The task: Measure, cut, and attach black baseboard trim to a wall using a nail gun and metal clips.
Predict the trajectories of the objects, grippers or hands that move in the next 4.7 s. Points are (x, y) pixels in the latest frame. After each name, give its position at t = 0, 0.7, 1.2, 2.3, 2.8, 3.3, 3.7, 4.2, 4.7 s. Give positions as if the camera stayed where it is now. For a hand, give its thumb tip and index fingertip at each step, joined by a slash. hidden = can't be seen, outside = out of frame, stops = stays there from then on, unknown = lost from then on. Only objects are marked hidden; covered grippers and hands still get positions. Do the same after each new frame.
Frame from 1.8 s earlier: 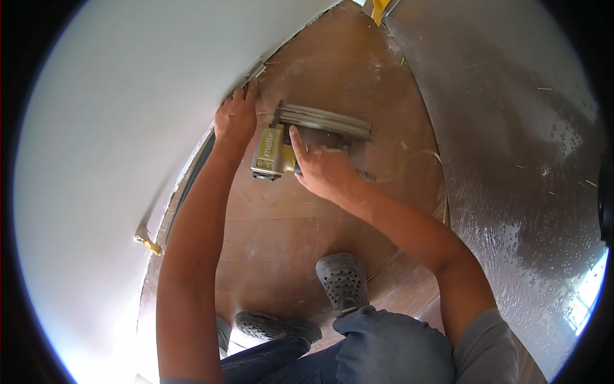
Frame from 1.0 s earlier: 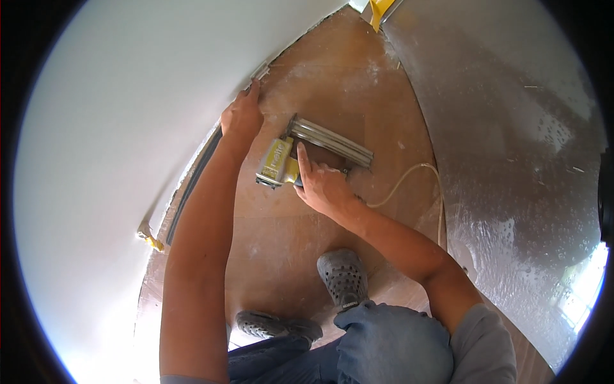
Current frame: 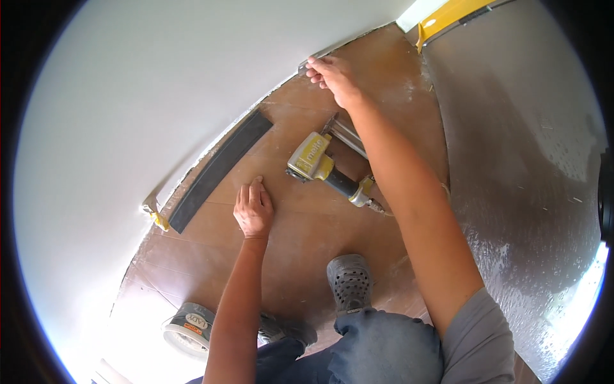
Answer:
yellow pneumatic nail gun: (334, 167) (334, 167) (334, 167) (340, 187) (388, 218) (379, 224) (388, 221) stops
black baseboard trim piece: (218, 167) (218, 167) (218, 167) (218, 167) (218, 167) (218, 167) (218, 167) (218, 167) (221, 186)
plastic bucket of clips: (192, 331) (192, 331) (192, 331) (192, 331) (194, 328) (193, 345) (193, 338) (186, 341) (186, 341)
gray metal clip: hidden hidden hidden hidden hidden hidden (191, 333) (185, 350) (208, 287)
left hand: (260, 187)/(260, 178) (266, 188)/(263, 175) (266, 189)/(263, 176) (231, 273)/(234, 264) (206, 330)/(200, 325) (193, 342)/(190, 339) (193, 335)/(186, 330) (184, 344)/(181, 341) (209, 296)/(202, 287)
right hand: (309, 58)/(309, 68) (316, 55)/(315, 63) (317, 57)/(313, 68) (329, 208)/(348, 166) (373, 239)/(406, 211) (381, 242)/(401, 214) (365, 202)/(358, 182) (267, 152)/(256, 138) (276, 165)/(266, 149)

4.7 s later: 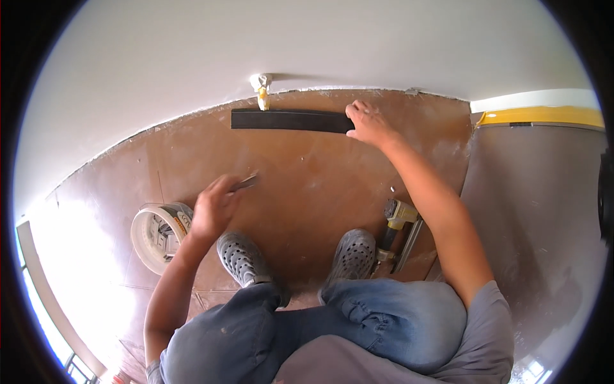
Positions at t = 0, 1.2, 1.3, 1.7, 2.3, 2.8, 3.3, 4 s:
black baseboard trim piece: (296, 120) (265, 163) (266, 162) (270, 158) (266, 169) (264, 169) (270, 176) hidden
gray metal clip: (246, 182) (332, 173) (340, 171) (348, 158) (335, 163) (336, 167) (335, 176) hidden
left hand: (240, 192)/(239, 180) (292, 177)/(300, 151) (290, 179)/(302, 155) (290, 170)/(302, 159) (276, 171)/(281, 164) (274, 174)/(275, 167) (278, 182)/(278, 173) (268, 180)/(267, 168)
right hand: (351, 134)/(353, 118) (338, 173)/(334, 166) (344, 168)/(342, 161) (351, 156)/(351, 150) (347, 168)/(340, 157) (338, 170)/(332, 159) (325, 179)/(328, 169) (313, 174)/(316, 160)

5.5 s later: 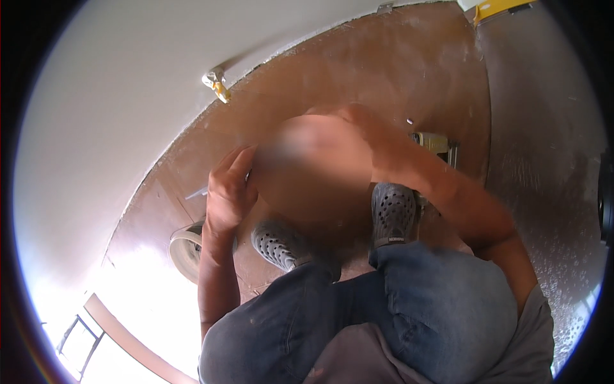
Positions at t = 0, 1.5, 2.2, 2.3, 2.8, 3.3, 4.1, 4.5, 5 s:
black baseboard trim piece: (248, 168) (232, 131) (231, 144) (231, 144) (233, 148) (217, 122) (208, 105) stops
gray metal clip: hidden (282, 93) (272, 102) (273, 102) (275, 111) (267, 78) (261, 59) stops
left hand: (264, 165)/(260, 148) (232, 138)/(228, 129) (230, 151)/(230, 142) (231, 151)/(230, 143) (236, 156)/(232, 145) (216, 128)/(213, 121) (208, 115)/(200, 116) (218, 98)/(225, 102) (222, 94)/(230, 93)
right hand: (305, 146)/(301, 140) (281, 95)/(276, 91) (280, 108)/(268, 109) (277, 113)/(265, 109) (266, 127)/(268, 112) (262, 89)/(265, 79) (250, 78)/(259, 76) (266, 96)/(268, 88) (418, 181)/(448, 162)

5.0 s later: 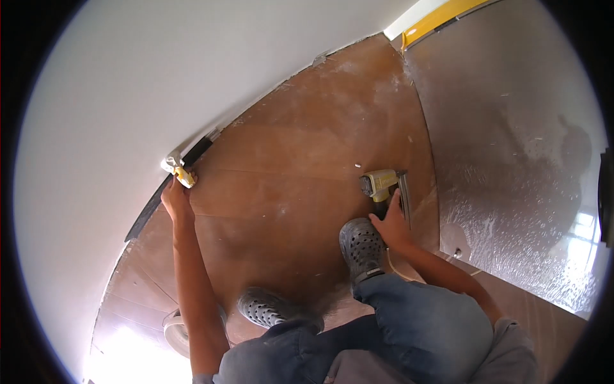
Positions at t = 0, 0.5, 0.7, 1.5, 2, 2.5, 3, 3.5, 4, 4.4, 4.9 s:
yellow pneumatic nail gun: (387, 195) (381, 192) (325, 188) (242, 171) (241, 169) (241, 169) (241, 169) (245, 174) (247, 164) (257, 177) (247, 174)
left hand: (176, 171)/(183, 169) (180, 163)/(186, 162) (182, 161)/(188, 160) (186, 150)/(200, 155) stops
right hand: (376, 214)/(399, 189) (382, 219)/(384, 175) (321, 212)/(324, 174) (230, 192)/(234, 163) (236, 187)/(232, 163) (238, 186)/(232, 164) (231, 191)/(232, 162) (243, 193)/(235, 167) (258, 188)/(265, 172) (253, 170)/(244, 169) (242, 166)/(231, 167)

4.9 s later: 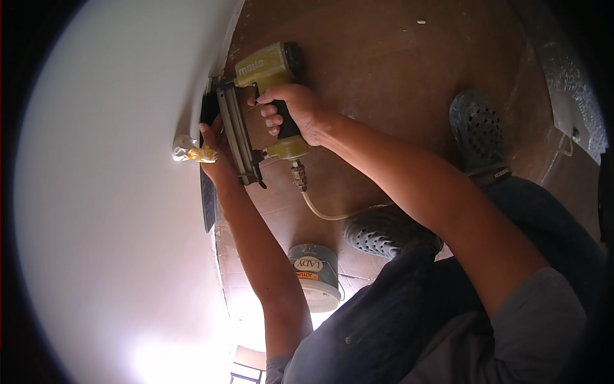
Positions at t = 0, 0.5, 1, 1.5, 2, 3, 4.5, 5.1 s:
yellow pneumatic nail gun: (266, 106) (266, 105) (269, 105) (268, 107) (262, 114) (265, 115) (334, 102) (336, 99)
black baseboard trim piece: (207, 165) (205, 165) (207, 166) (206, 164) (209, 167) (210, 168) (214, 179) (216, 175)
left hand: (199, 125)/(223, 114) (198, 124)/(221, 112) (200, 126)/(223, 113) (211, 140)/(216, 131) (211, 174)/(204, 178) (239, 154)/(243, 148) (234, 103)/(207, 95) (252, 117)/(235, 105)
right hand: (262, 96)/(253, 105) (264, 96)/(255, 102) (264, 96)/(258, 102) (266, 98)/(258, 103) (258, 106)/(254, 112) (263, 106)/(256, 110) (340, 85)/(331, 89) (344, 85)/(337, 89)

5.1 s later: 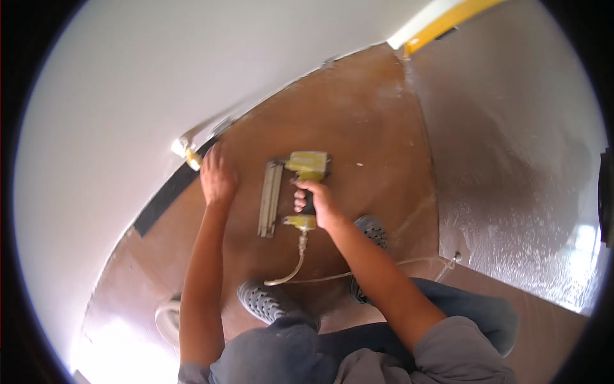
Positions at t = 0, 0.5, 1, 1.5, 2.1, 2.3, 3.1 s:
black baseboard trim piece: (178, 182) (179, 186) (183, 193) (191, 219) (194, 220) (198, 226) (217, 340)
left hand: (228, 163)/(225, 146) (234, 152)/(227, 135) (209, 187)/(208, 185) (210, 211)/(208, 209) (202, 219)/(203, 215) (208, 225)/(208, 220) (227, 316)/(206, 306)
right hand: (301, 182)/(293, 183) (308, 183)/(302, 184) (304, 187)/(308, 192) (345, 210)/(351, 195) (429, 269)/(434, 267) (444, 260)/(449, 258) (319, 190)/(324, 190)

